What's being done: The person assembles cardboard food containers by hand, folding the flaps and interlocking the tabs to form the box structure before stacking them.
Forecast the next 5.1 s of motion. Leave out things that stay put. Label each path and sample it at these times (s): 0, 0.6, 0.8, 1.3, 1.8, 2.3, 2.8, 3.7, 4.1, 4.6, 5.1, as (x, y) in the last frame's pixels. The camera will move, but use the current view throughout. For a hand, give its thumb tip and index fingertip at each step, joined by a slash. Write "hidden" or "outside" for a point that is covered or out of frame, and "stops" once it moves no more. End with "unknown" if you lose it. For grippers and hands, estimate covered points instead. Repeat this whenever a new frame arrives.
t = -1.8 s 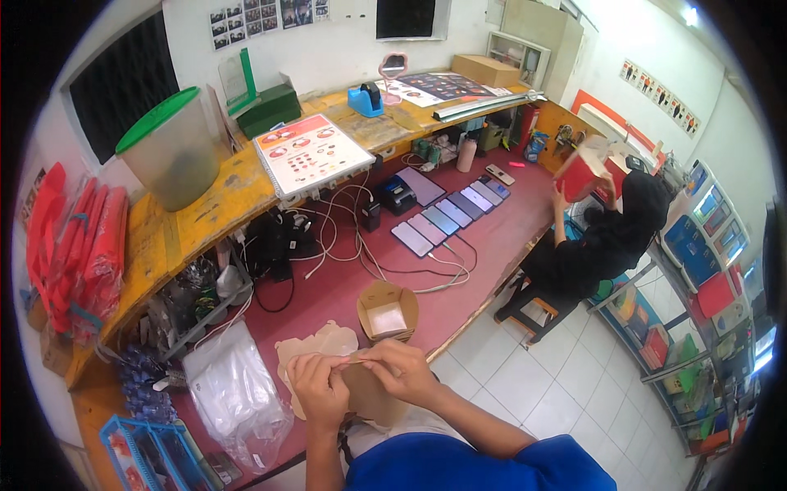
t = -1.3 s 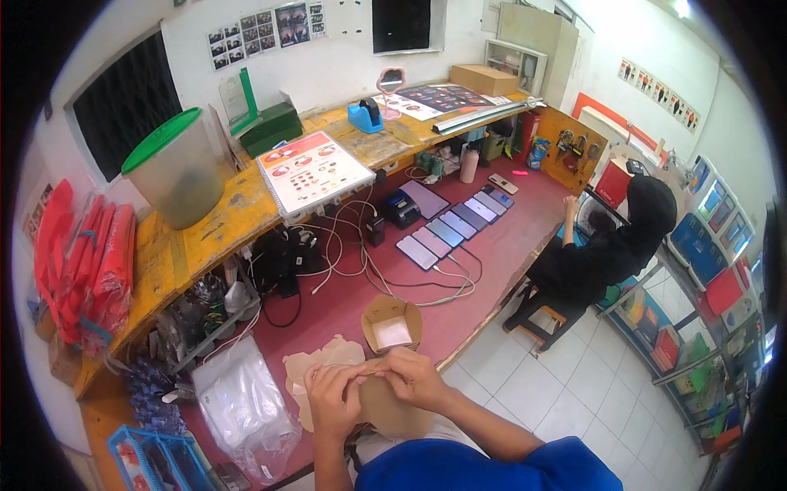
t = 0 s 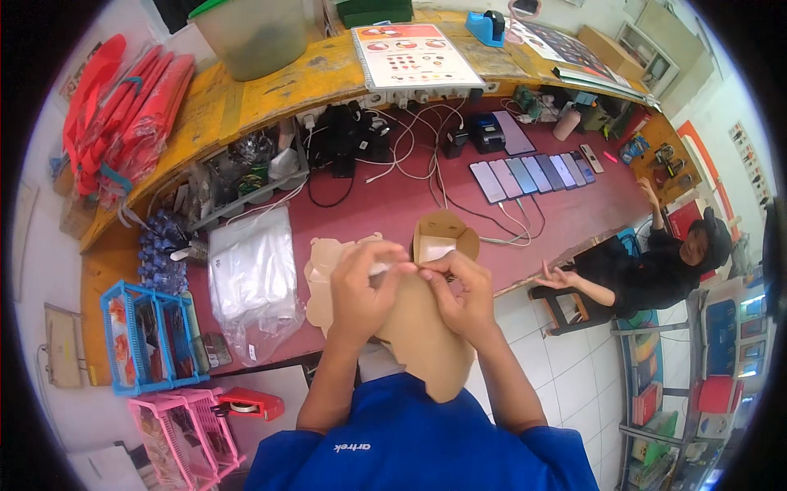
brown cardboard food container: (424, 329) (336, 317) (283, 327) (282, 361) (266, 369) (290, 338) (321, 354) (295, 365) (298, 353) (314, 328) (335, 315)
bunch of flat cardboard blanks: (327, 276) (327, 276) (358, 279) (353, 285) (350, 289) (348, 289) (351, 286) (515, 245) (530, 246) (512, 253) (624, 208)
left hand: (406, 265)/(395, 249) (293, 310)/(290, 291) (242, 328)/(240, 314) (246, 362)/(240, 350) (259, 354)/(258, 356) (322, 310)/(317, 305) (326, 317)/(332, 312) (277, 333)/(277, 316) (273, 324)/(270, 306) (289, 309)/(283, 291) (306, 285)/(303, 264)
right hand: (426, 273)/(426, 267) (390, 322)/(392, 302) (387, 328)/(392, 314) (380, 301)/(407, 279) (384, 304)/(408, 281) (385, 309)/(406, 297) (380, 299)/(388, 290) (546, 298)/(555, 276) (538, 279)/(548, 272) (515, 272)/(524, 274) (535, 296)/(542, 298)

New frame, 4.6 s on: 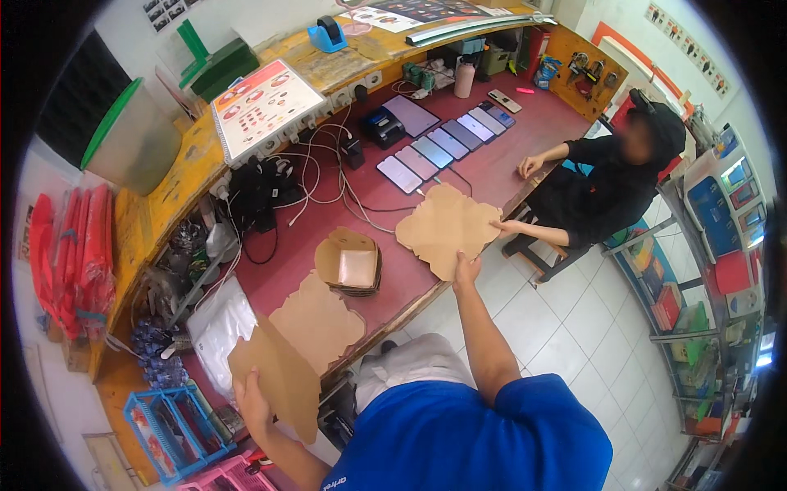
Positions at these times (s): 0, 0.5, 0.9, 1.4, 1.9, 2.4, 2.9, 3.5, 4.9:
brown cardboard food container: (278, 378) (277, 366) (273, 374) (308, 404) (393, 389) (439, 361) (462, 341) (456, 329) (447, 323)
bunch of flat cardboard blanks: (449, 231) (549, 144) stops
left hand: (250, 371)/(243, 357) (243, 351)/(240, 333) (240, 358)/(241, 340) (280, 389)/(283, 374) (369, 383)/(367, 371) (420, 348)/(415, 324) (452, 334)/(450, 312) (449, 314)/(448, 298) (447, 320)/(449, 296)
right hand: (458, 248)/(470, 246) (472, 271)/(482, 268) (302, 362)/(296, 348) (324, 369)/(306, 326) (414, 359)/(402, 327) (464, 313)/(465, 305) (491, 306)/(492, 301) (502, 316)/(494, 302) (475, 311)/(472, 303)

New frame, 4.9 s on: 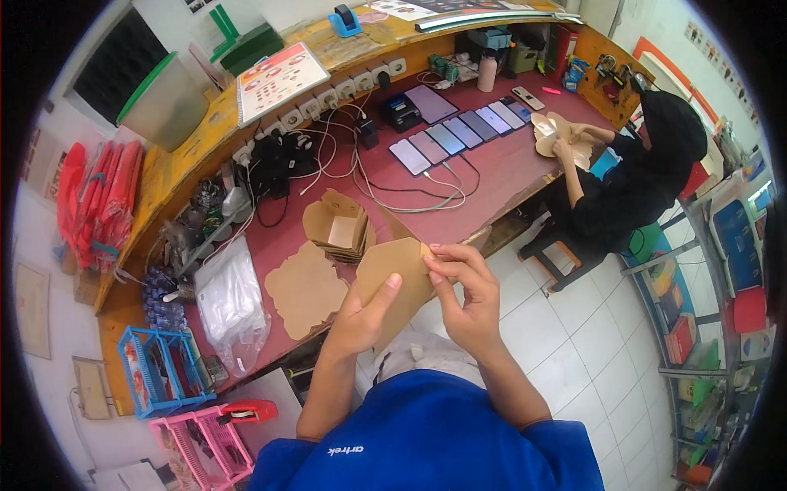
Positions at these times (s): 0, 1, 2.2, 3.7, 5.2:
brown cardboard food container: (398, 280) (398, 278) (393, 294) (431, 317) (404, 295)
left hand: (395, 275)/(407, 255) (390, 272)/(400, 251) (312, 319)/(329, 264) (437, 331)/(434, 312) (406, 261)/(407, 253)
right hand: (431, 274)/(427, 264) (423, 264)/(423, 257) (424, 269)/(419, 251) (440, 324)/(452, 292) (417, 263)/(422, 258)

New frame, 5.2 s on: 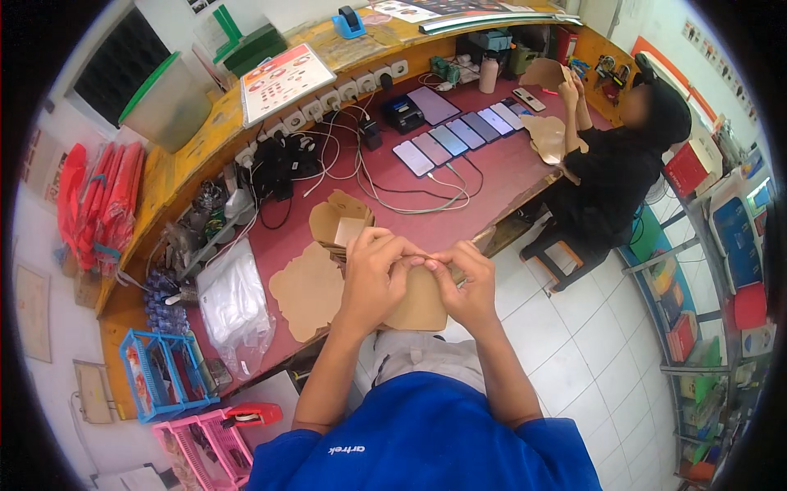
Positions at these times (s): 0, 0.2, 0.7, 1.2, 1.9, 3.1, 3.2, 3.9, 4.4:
brown cardboard food container: (416, 295) (415, 294) (412, 276) (406, 222) (386, 212) (387, 214) (388, 215) (377, 228) (392, 228)
left hand: (418, 261)/(418, 252) (418, 252)/(418, 247) (359, 241)/(367, 246) (388, 243)/(403, 235) (398, 258)/(400, 234) (396, 256)/(396, 233) (399, 259)/(398, 235) (394, 261)/(391, 238) (403, 265)/(400, 242)
right hand: (428, 262)/(433, 257) (429, 256)/(433, 253) (446, 260)/(442, 255) (428, 279)/(433, 274) (436, 259)/(441, 253) stops

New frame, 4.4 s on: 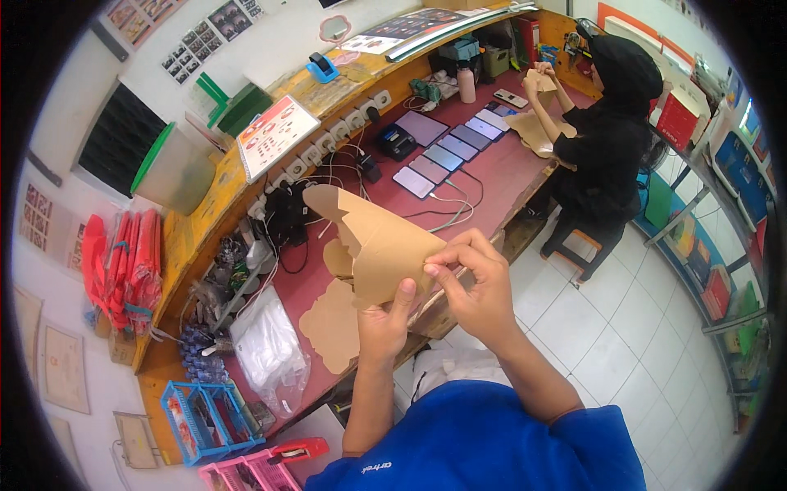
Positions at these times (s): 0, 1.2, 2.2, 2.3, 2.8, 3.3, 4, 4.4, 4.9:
brown cardboard food container: (387, 249) (401, 278) (429, 300) (431, 306) (432, 299) (439, 316) (441, 300) (444, 309) (431, 283)
left hand: (405, 281)/(400, 261) (408, 302)/(402, 286) (419, 294)/(416, 290) (418, 291)/(416, 288) (422, 282)/(411, 271) (424, 266)/(422, 266) (425, 258)/(423, 260) (429, 254)/(426, 257) (382, 277)/(374, 260)
right hand: (431, 269)/(430, 263) (437, 296)/(441, 274) (433, 289)/(428, 265) (433, 298)/(428, 266) (435, 285)/(439, 270) (433, 274)/(435, 269) (443, 263)/(445, 262) (446, 265)/(449, 267) (456, 245)/(459, 247)

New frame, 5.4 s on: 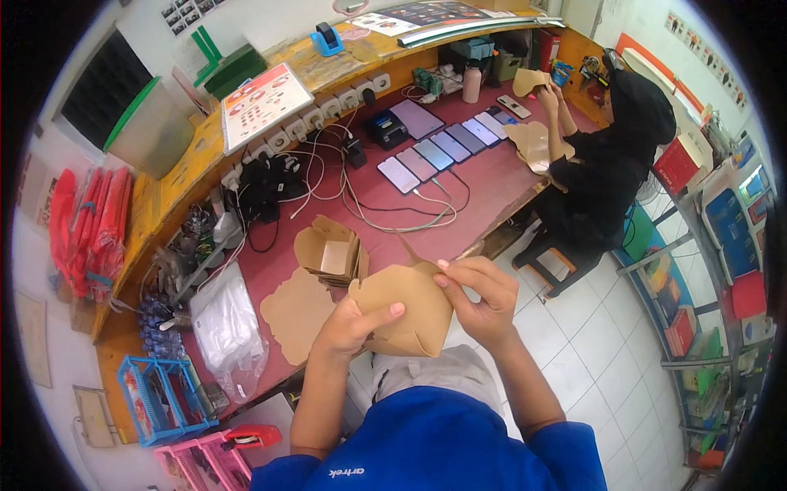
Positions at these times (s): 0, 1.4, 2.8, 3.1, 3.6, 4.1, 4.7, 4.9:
brown cardboard food container: (406, 307) (414, 312) (375, 284) (382, 279) (399, 256) (410, 288) (404, 303) (407, 311)
left hand: (401, 308)/(408, 276) (419, 300)/(425, 284) (401, 343)/(408, 329) (410, 344)/(422, 319) (407, 286)/(406, 258) (402, 307)/(398, 294) (402, 280)/(402, 263) (406, 281)/(409, 272)
right hand: (442, 275)/(444, 261) (446, 308)/(436, 291) (418, 309)/(424, 291) (436, 290)/(435, 275) (410, 324)/(414, 289) (412, 304)/(412, 271) (422, 287)/(422, 276) (422, 284)/(422, 277)

